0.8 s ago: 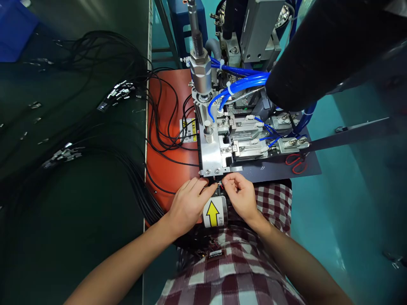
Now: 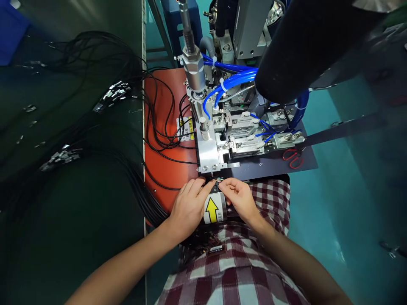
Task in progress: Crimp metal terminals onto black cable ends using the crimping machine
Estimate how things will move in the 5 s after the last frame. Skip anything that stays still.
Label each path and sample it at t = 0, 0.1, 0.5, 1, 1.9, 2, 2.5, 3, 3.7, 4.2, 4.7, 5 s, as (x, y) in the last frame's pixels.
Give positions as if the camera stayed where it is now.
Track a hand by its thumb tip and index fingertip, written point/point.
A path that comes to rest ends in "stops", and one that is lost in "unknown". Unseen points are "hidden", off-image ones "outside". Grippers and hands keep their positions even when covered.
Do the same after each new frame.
black cable: (156, 182) (155, 183) (155, 183) (155, 182) (156, 182) (156, 181) (157, 180) (158, 180) (158, 180) (153, 180) (152, 157) (151, 140)
left hand: (207, 193)/(214, 181) (207, 193)/(214, 181) (207, 193)/(214, 181) (206, 191)/(215, 182) (205, 192)/(216, 182) (205, 192)/(216, 182) (205, 193)/(216, 182) (206, 193)/(215, 181) (207, 191)/(215, 180) (190, 205)/(194, 186) (187, 186)/(189, 168) (181, 200)/(186, 198)
right hand: (220, 183)/(221, 188) (220, 184)/(222, 189) (223, 179)/(224, 185) (221, 174)/(223, 181) (221, 174)/(224, 183) (221, 174)/(223, 184) (223, 174)/(225, 183) (222, 176)/(223, 184) (222, 175)/(223, 183) (221, 174)/(222, 181) (241, 178)/(236, 183) (249, 188)/(247, 194)

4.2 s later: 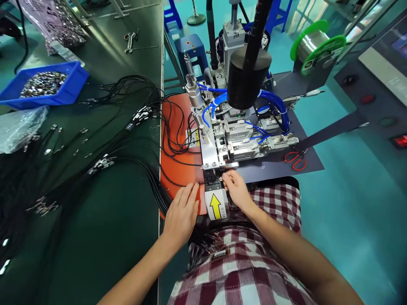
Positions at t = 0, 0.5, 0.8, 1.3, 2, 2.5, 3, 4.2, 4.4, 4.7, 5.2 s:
black cable: (167, 177) (166, 159) (165, 146) stops
black cable: hidden hidden (164, 192) (172, 201) stops
left hand: (196, 201)/(199, 184) (194, 183)/(196, 169) (188, 193)/(192, 193) (183, 203)/(186, 204) (217, 193)/(221, 199) (218, 191)/(222, 196) (218, 192)/(219, 195) (219, 189)/(218, 192) (219, 190)/(217, 192) (219, 190)/(218, 192) (222, 196)/(220, 198)
right hand: (222, 173)/(224, 180) (241, 177)/(238, 183) (249, 185)/(248, 192) (227, 209)/(223, 202) (230, 190)/(227, 189) (233, 185)/(231, 187) (222, 191)/(223, 195) (222, 183)/(226, 187) (220, 185)/(225, 189) (222, 187)/(225, 193) (221, 190)/(226, 199)

